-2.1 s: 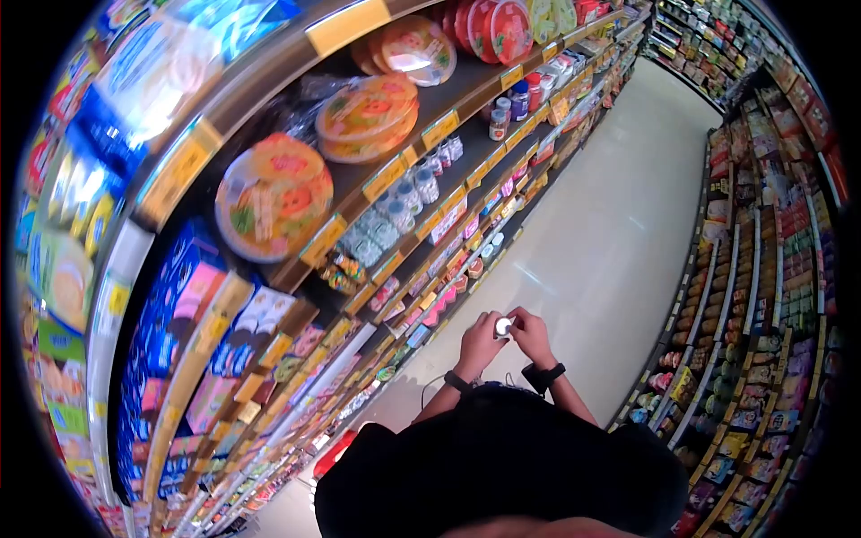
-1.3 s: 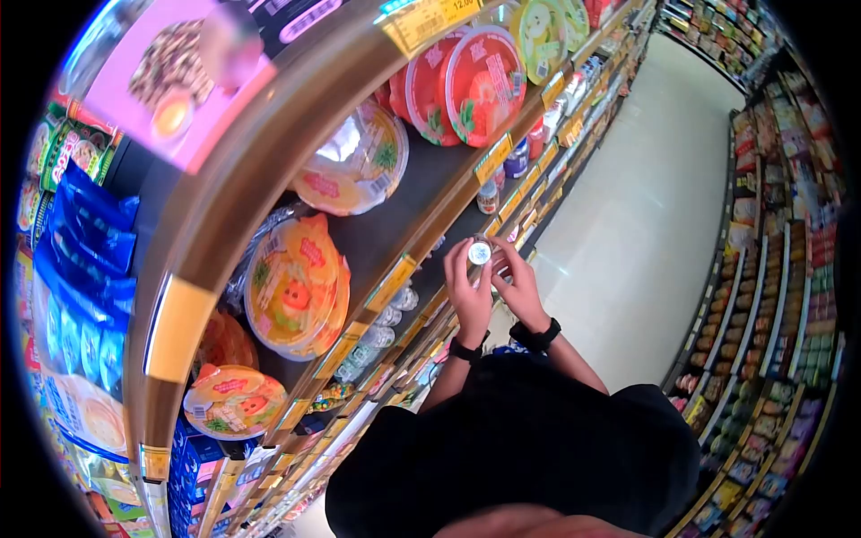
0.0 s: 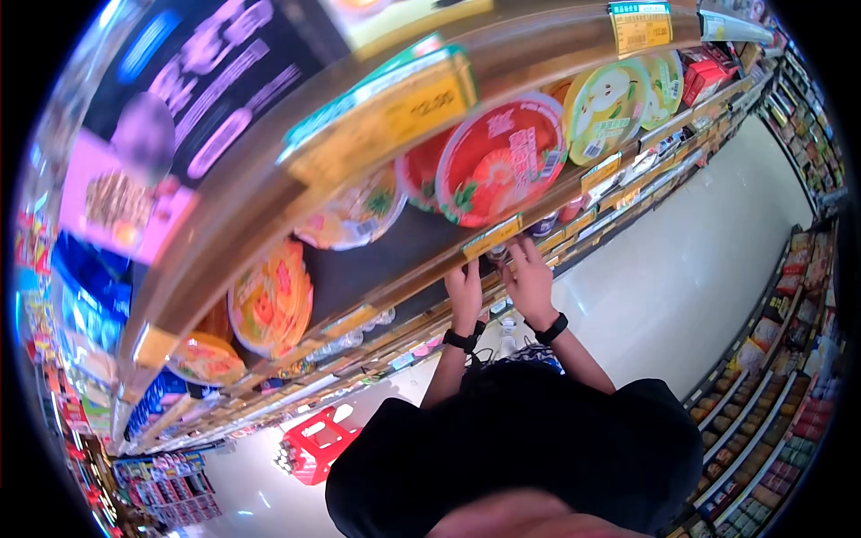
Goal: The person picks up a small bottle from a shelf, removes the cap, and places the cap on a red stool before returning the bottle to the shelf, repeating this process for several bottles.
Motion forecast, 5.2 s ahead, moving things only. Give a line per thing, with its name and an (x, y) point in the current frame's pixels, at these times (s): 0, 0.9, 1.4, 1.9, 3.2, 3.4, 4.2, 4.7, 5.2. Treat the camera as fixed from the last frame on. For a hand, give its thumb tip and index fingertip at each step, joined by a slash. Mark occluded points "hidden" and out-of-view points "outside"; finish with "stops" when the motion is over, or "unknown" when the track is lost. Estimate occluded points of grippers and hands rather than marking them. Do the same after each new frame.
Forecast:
small white-capped bottle: hidden hidden hidden (255, 498) (267, 483) (265, 487) (345, 508) (401, 494) (444, 435)
left hand: (474, 256)/(468, 246) (379, 476)/(373, 471) (310, 501)/(309, 497) (291, 500)/(291, 497) (289, 476)/(290, 475) (286, 480)/(288, 480) (363, 485)/(362, 483) (417, 466)/(416, 459) (465, 395)/(461, 383)
right hand: (506, 263)/(506, 241) (382, 475)/(373, 474) (306, 493)/(304, 492) (289, 491)/(288, 490) (287, 475)/(287, 472) (288, 477)/(287, 474) (363, 492)/(366, 486) (422, 472)/(424, 465) (469, 406)/(472, 391)

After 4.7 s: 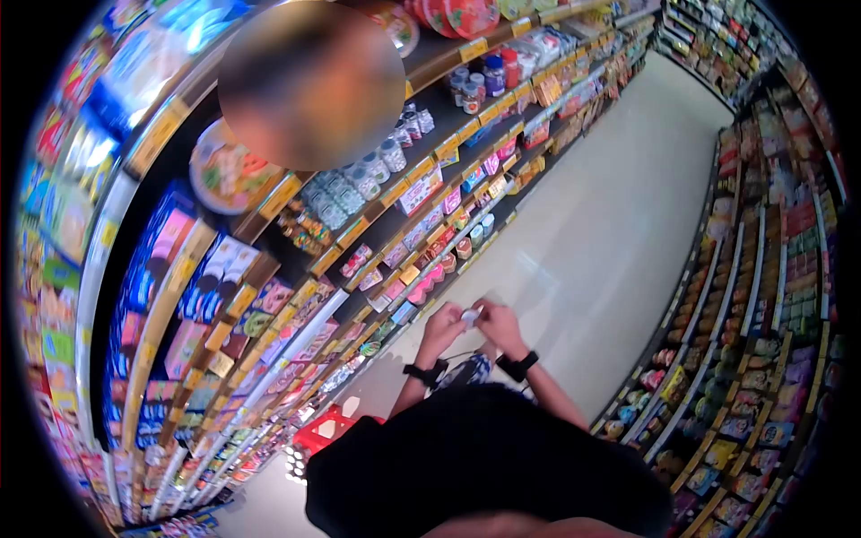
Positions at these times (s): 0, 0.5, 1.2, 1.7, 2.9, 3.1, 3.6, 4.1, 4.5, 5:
small white-capped bottle: (470, 317) (494, 143) hidden hidden hidden hidden hidden hidden hidden hidden
left hand: (466, 320)/(463, 313) (490, 178)/(482, 172) (451, 103)/(440, 100) (448, 114)/(444, 119) (455, 99)/(457, 107) (453, 107)/(453, 106) (390, 269)/(383, 263) (378, 397)/(373, 395) (312, 443)/(310, 442) (298, 498)/(301, 495)
right hand: (475, 319)/(475, 309) (498, 177)/(495, 166) (476, 98)/(464, 84) (483, 119)/(470, 111) (482, 121)/(467, 107) (472, 138)/(461, 129) (420, 261)/(416, 257) (378, 367)/(375, 365) (309, 422)/(312, 421) (293, 465)/(291, 464)

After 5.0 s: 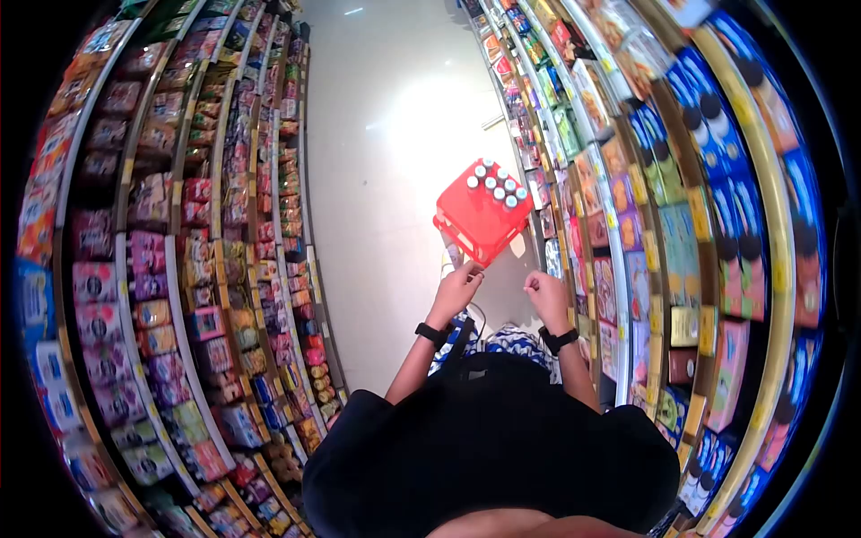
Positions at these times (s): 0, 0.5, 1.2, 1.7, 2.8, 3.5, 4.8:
small white-capped bottle: (472, 182) (472, 182) (462, 218) (467, 425) outside outside hidden
left hand: (481, 272)/(481, 267) (457, 188)/(459, 188) (457, 220)/(457, 215) (459, 417)/(469, 412) outside outside outside
right hand: (526, 288)/(528, 287) (480, 190)/(477, 182) (460, 217)/(466, 209) (458, 434)/(474, 432) outside outside outside

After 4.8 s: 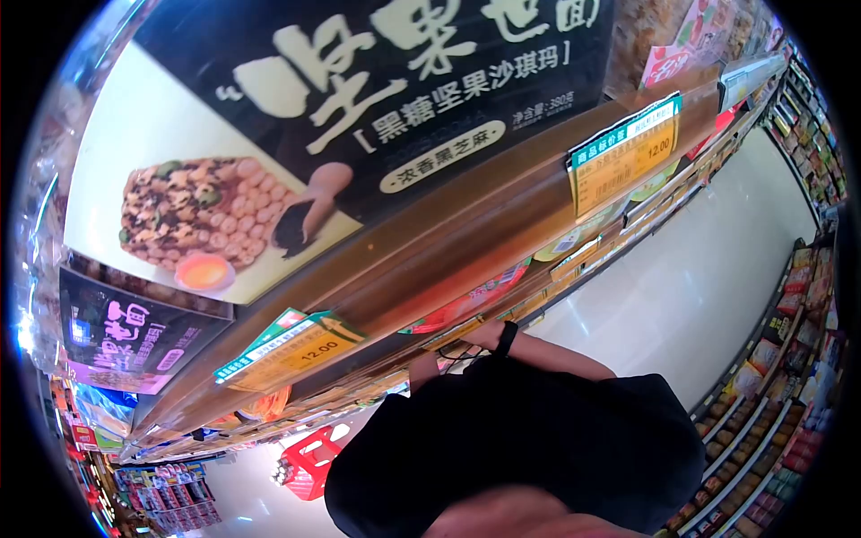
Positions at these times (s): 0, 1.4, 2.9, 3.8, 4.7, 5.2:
small white-capped bottle: (264, 481) (264, 481) (264, 481) (264, 481) (285, 488) (324, 499)
left hand: (434, 306)/(434, 302) (432, 363)/(433, 350) (288, 517)/(287, 513) (277, 488)/(279, 483) (299, 482)/(305, 484) (335, 495)/(336, 493)
right hand: (437, 323)/(439, 319) (463, 388)/(443, 376) (295, 487)/(294, 485) (285, 473)/(284, 468) (292, 490)/(289, 485) (329, 498)/(327, 493)

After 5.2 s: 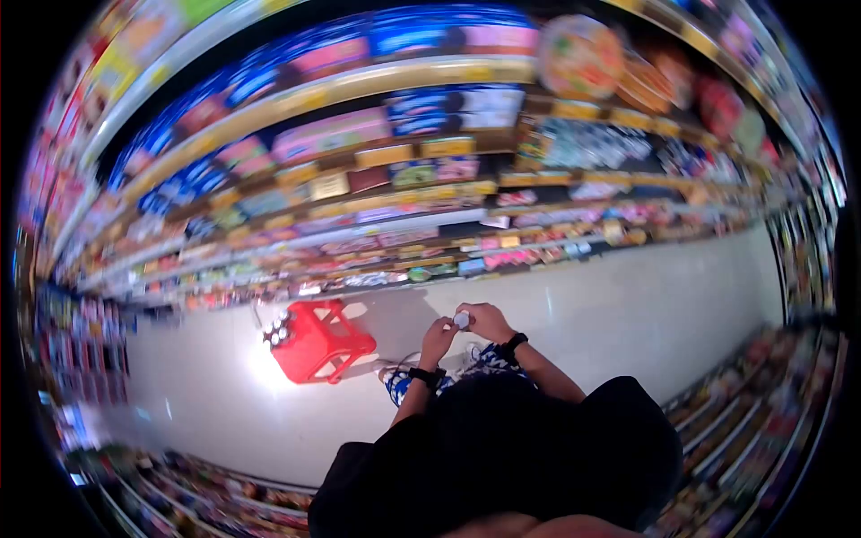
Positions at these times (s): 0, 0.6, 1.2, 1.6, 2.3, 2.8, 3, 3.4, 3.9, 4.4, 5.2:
small white-capped bottle: (461, 320) (613, 281) (688, 155) hidden hidden hidden hidden hidden hidden hidden hidden
left hand: (458, 328)/(453, 328) (588, 298)/(590, 277) (673, 176)/(668, 158) (665, 145)/(659, 147) unknown
right hand: (462, 324)/(460, 315) (592, 296)/(599, 277) (679, 186)/(685, 176) (667, 145)/(666, 142) (666, 136)/(662, 131) (667, 142)/(662, 136) (668, 142)/(663, 135) (668, 140)/(662, 133) (672, 152)/(665, 143) (648, 163)/(643, 157) (643, 181)/(649, 169)

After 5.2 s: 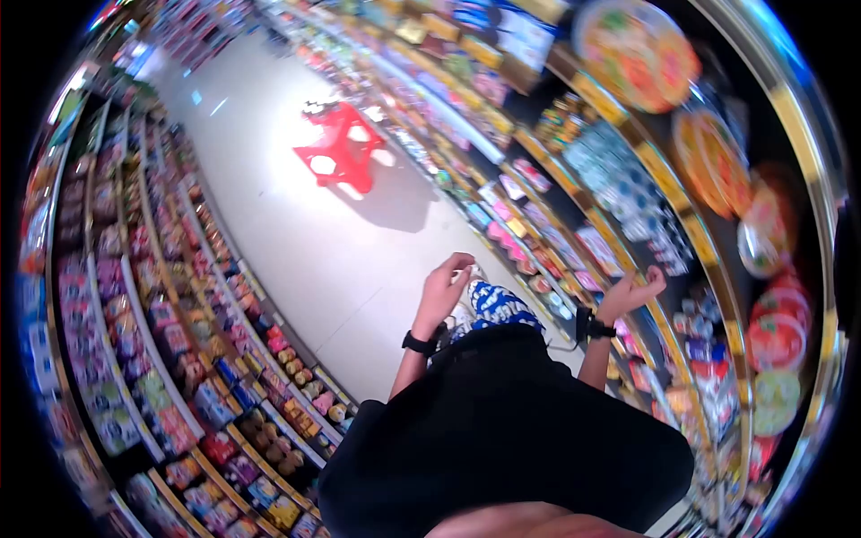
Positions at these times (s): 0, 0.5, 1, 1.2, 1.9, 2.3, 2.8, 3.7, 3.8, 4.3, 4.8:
small white-capped bottle: hidden hidden (313, 106) (313, 106) (315, 109) (317, 122) (362, 173) (512, 320) (550, 333) (678, 321) (680, 302)
left hand: (470, 269)/(472, 261) (339, 195)/(340, 191) (287, 142)/(292, 143) (286, 113)/(291, 114) (312, 108)/(317, 111) (314, 126)/(316, 124) (361, 171)/(364, 171) (512, 311)/(519, 312) (549, 320)/(556, 323) (657, 318)/(676, 305) (675, 305)/(679, 286)
right hand: (633, 271)/(650, 267) (383, 174)/(379, 171) (325, 132)/(326, 132) (323, 119)/(323, 119) (313, 112)/(318, 110) (317, 125)/(322, 124) (363, 178)/(368, 176) (503, 332)/(520, 328) (542, 342)/(558, 340) (666, 323)/(685, 327) (677, 303)/(698, 299)

